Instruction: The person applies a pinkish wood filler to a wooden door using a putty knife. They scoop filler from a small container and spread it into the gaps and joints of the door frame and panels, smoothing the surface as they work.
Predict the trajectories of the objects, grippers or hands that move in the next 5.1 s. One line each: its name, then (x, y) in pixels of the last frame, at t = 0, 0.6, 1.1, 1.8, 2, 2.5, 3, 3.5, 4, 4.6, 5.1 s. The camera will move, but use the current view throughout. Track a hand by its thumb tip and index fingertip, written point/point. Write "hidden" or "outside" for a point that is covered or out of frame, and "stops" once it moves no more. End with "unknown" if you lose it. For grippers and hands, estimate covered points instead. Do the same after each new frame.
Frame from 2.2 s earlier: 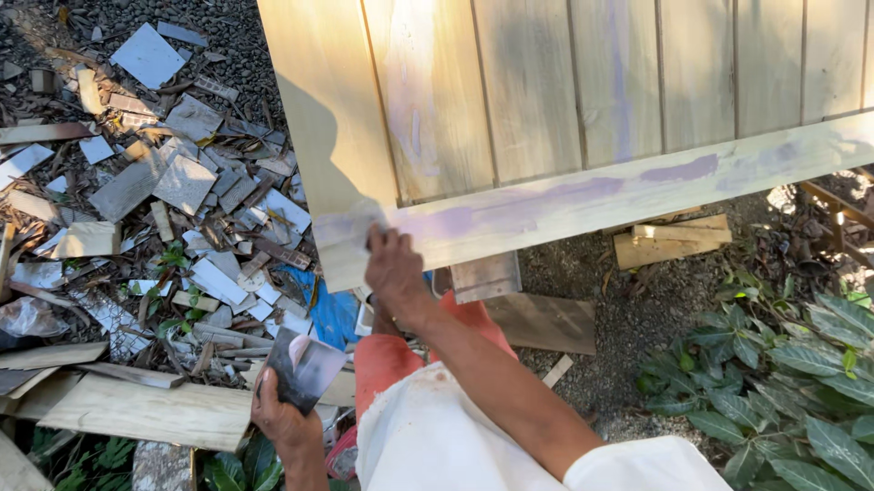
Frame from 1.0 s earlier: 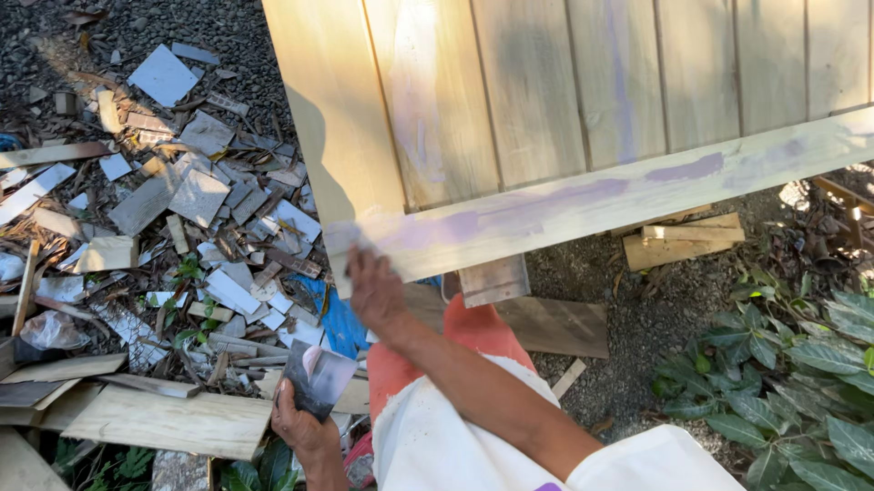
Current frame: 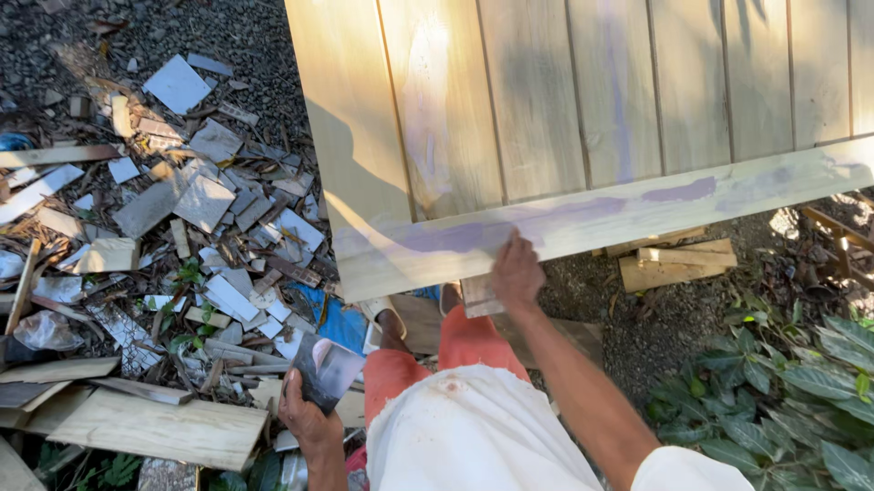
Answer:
dark metal putty scraper with black grip: (325, 371) (333, 365) (420, 290) (461, 202) (381, 253) (422, 365) (422, 356) (441, 274) (441, 193) (344, 204) (346, 205)
filler-smeared metal putty scraper with black grip: (504, 239) (336, 313) (506, 281) (518, 189) (490, 158) (462, 179) (438, 190) (476, 175) (475, 190) (460, 152) (460, 141)
left hand: (290, 373)/(306, 356) (300, 366)/(311, 349) (391, 275)/(401, 258) (431, 199)/(431, 187) (357, 265)/(356, 249) (399, 377)/(398, 360) (399, 373)/(399, 356) (420, 289)/(419, 276) (426, 201)/(427, 188) (315, 213)/(327, 212) (321, 207)/(333, 205)
right hand: (499, 258)/(510, 234) (358, 340)/(343, 319) (510, 292)/(495, 272) (549, 197)/(516, 210) (511, 170)/(483, 186) (483, 186)/(455, 199) (470, 189)/(439, 203) (503, 177)/(476, 181) (504, 201)/(476, 209) (480, 161)/(453, 166) (481, 145)/(452, 147)

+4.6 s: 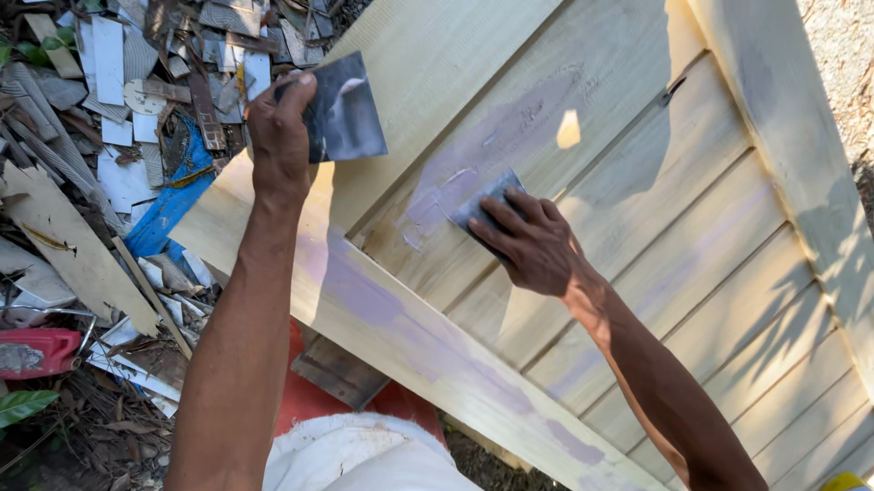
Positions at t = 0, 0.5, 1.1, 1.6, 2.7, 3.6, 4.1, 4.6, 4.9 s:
dark metal putty scraper with black grip: (339, 112) (339, 110) (351, 112) (353, 111) (335, 121) (506, 134) (442, 35) (435, 31) (436, 25)
filler-smeared metal putty scraper with black grip: (490, 209) (502, 199) (486, 230) (531, 154) (559, 111) (512, 183) (636, 42) (617, 63) (608, 63)
left hand: (297, 81)/(311, 91) (312, 80)/(326, 91) (326, 80)/(339, 84) (326, 75)/(337, 80) (303, 93)/(312, 97) (476, 109)/(485, 95) outside/(413, 25) outside/(403, 24) outside/(405, 22)
right hand: (494, 235)/(472, 213) (510, 224)/(491, 198) (479, 252)/(456, 231) (532, 182)/(510, 160) (567, 146)/(543, 122) (530, 216)/(511, 189) (633, 80)/(613, 49) (621, 97)/(593, 75) (605, 105)/(580, 77)

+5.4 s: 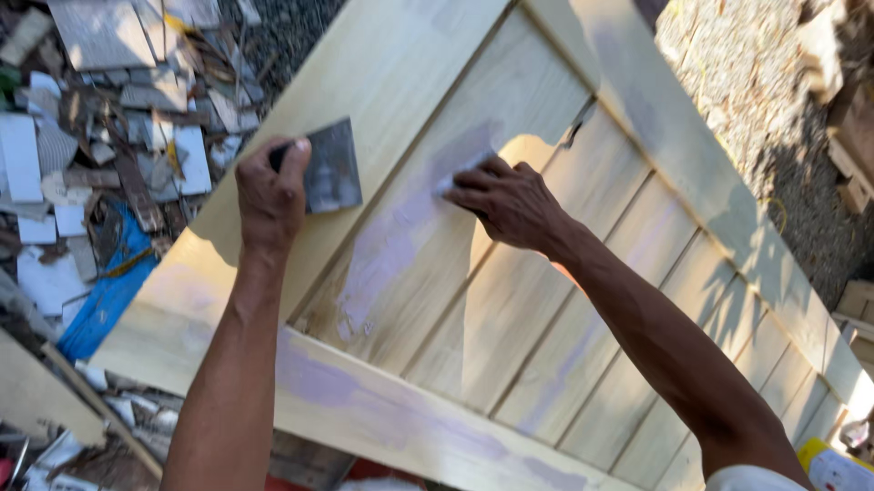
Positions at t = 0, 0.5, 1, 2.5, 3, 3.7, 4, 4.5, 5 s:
dark metal putty scraper with black grip: (325, 168) (317, 168) (311, 176) (326, 186) (329, 207) (339, 190) (328, 173) (433, 336) (424, 417)
filler-smeared metal putty scraper with black grip: (466, 175) (477, 142) (471, 181) (555, 69) (513, 74) (544, 46) (469, 113) (554, 365) (483, 422)
left hand: (299, 137)/(300, 156) (291, 139)/(289, 166) (284, 154)/(285, 174) (298, 164)/(297, 184) (308, 182)/(304, 192) (319, 170)/(314, 186) (297, 149)/(299, 159) (403, 326)/(411, 304) (401, 406)/(407, 372)
right hand: (472, 193)/(443, 181) (484, 173)/(455, 164) (483, 208)/(456, 201) (573, 84)/(555, 68) (529, 100)/(510, 81) (536, 76)/(531, 50) (490, 125)/(465, 109) (557, 385)/(559, 372) (474, 450)/(479, 448)

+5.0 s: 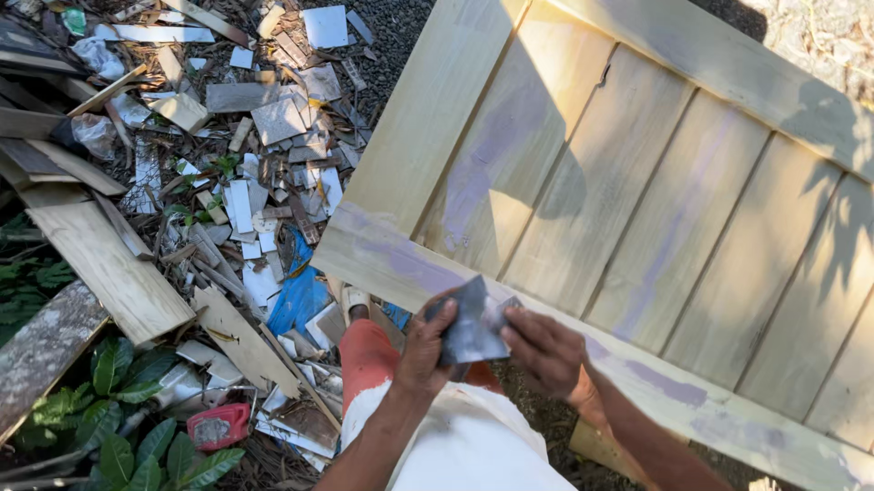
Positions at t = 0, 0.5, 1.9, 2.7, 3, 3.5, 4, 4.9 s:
dark metal putty scraper with black grip: (468, 323) (347, 290) (337, 343) (576, 385) (602, 412) (582, 386) (611, 379) (511, 408)
filler-smeared metal putty scraper with black grip: (508, 316) (400, 340) (410, 432) (609, 435) (649, 420) (673, 390) (677, 359) (609, 299)
left hand: (449, 302)/(458, 289) (319, 289)/(338, 269) (343, 308)/(358, 317) (558, 386)/(561, 363) (601, 414)/(604, 392) (557, 368)/(569, 360) (594, 367)/(594, 351) (486, 403)/(494, 391)
right hand: (506, 351)/(500, 329) (408, 340)/(420, 324) (432, 417)/(436, 416) (620, 440)/(622, 435) (657, 429)/(659, 423) (684, 410)/(675, 399) (689, 380)/(668, 386) (619, 319)/(596, 317)

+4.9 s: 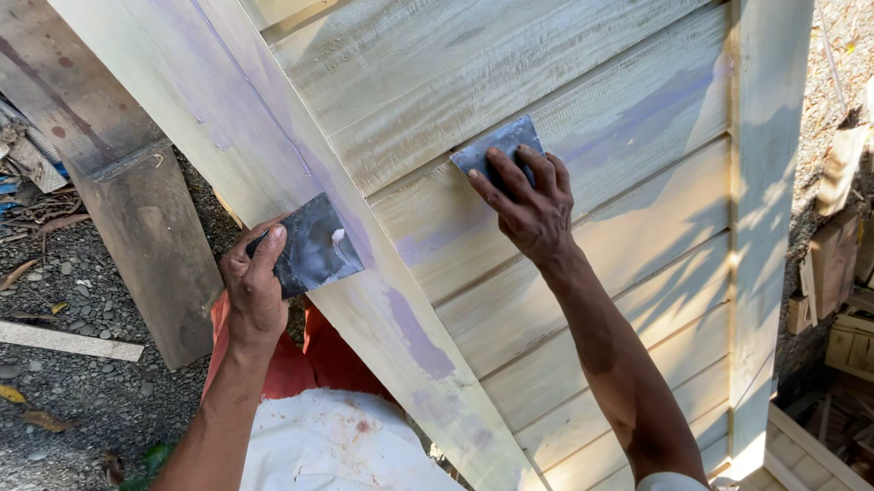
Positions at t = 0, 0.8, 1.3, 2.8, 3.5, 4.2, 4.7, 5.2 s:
dark metal putty scraper with black grip: (313, 247) (324, 243) (344, 249) (334, 249) (336, 234) (345, 236) (450, 273) (483, 241)
filler-smeared metal putty scraper with black grip: (498, 154) (483, 147) (478, 154) (494, 152) (456, 142) (514, 189) (483, 286) (572, 279)
left hand: (274, 228)/(296, 218) (291, 225)/(310, 214) (313, 234)/(330, 228) (308, 229)/(327, 219) (308, 218)/(320, 213) (318, 227)/(332, 220) (431, 255)/(437, 244) (492, 210)/(488, 196)
right hand: (497, 186)/(473, 171) (493, 177)/(467, 165) (502, 154)/(471, 143) (500, 180)/(476, 159) (479, 137)/(455, 138) (527, 183)/(507, 187) (495, 308)/(502, 285) (551, 308)/(552, 288)

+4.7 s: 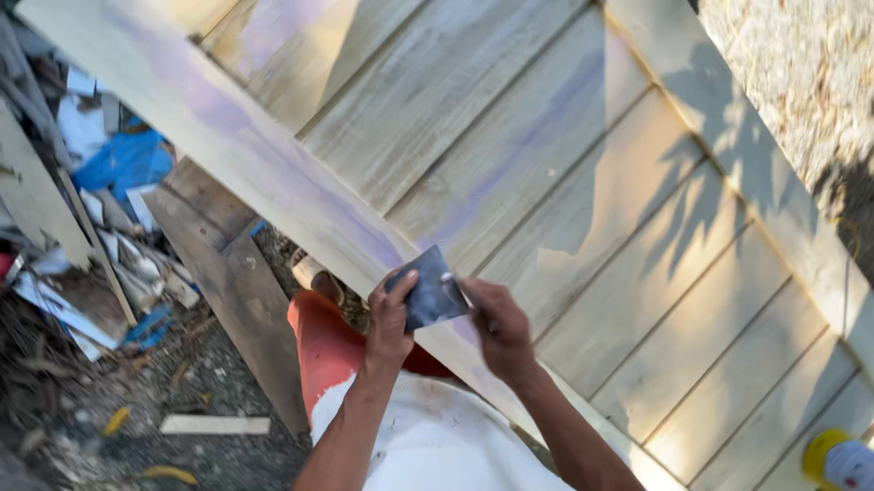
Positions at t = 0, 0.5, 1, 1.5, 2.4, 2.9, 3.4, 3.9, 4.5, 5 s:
dark metal putty scraper with black grip: (429, 289) (425, 249) (290, 127) (237, 111) (184, 82) (184, 104) (325, 216) (461, 290) (515, 370) (460, 252)
filler-smeared metal putty scraper with black grip: (462, 295) (508, 264) (422, 197) (447, 170) (412, 163) (438, 175) (433, 262) (487, 367) (558, 396) (604, 362)
left hand: (407, 276)/(414, 267) (422, 221)/(422, 212) (276, 92)/(288, 90) (222, 76)/(234, 81) (175, 35)/(192, 42) (178, 67)/(194, 75) (330, 188)/(341, 191) (464, 270)/(466, 258) (528, 356)/(521, 348) (454, 226)/(454, 230)
right hand: (478, 313)/(478, 290) (500, 295)/(486, 275) (429, 197)/(436, 184) (428, 176)/(447, 173) (421, 166)/(428, 150) (446, 180)/(455, 157) (428, 269)/(445, 256) (475, 383)/(488, 356) (563, 395)/(567, 383) (608, 387)/(608, 364)

